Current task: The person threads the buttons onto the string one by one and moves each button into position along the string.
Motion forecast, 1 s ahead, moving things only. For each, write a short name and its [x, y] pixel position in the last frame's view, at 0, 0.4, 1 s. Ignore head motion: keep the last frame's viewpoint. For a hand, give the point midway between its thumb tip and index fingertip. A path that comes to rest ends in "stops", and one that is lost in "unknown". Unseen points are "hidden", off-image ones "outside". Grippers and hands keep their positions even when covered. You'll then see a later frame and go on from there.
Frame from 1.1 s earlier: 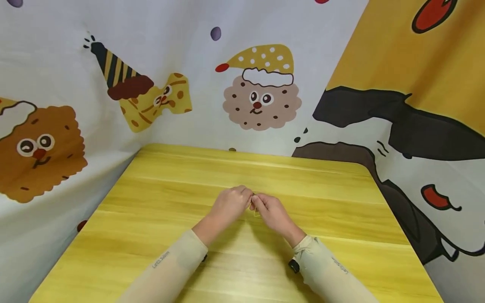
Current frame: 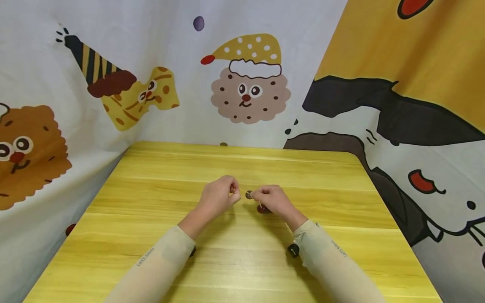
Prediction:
small brown button: [249, 194] [248, 208] hidden

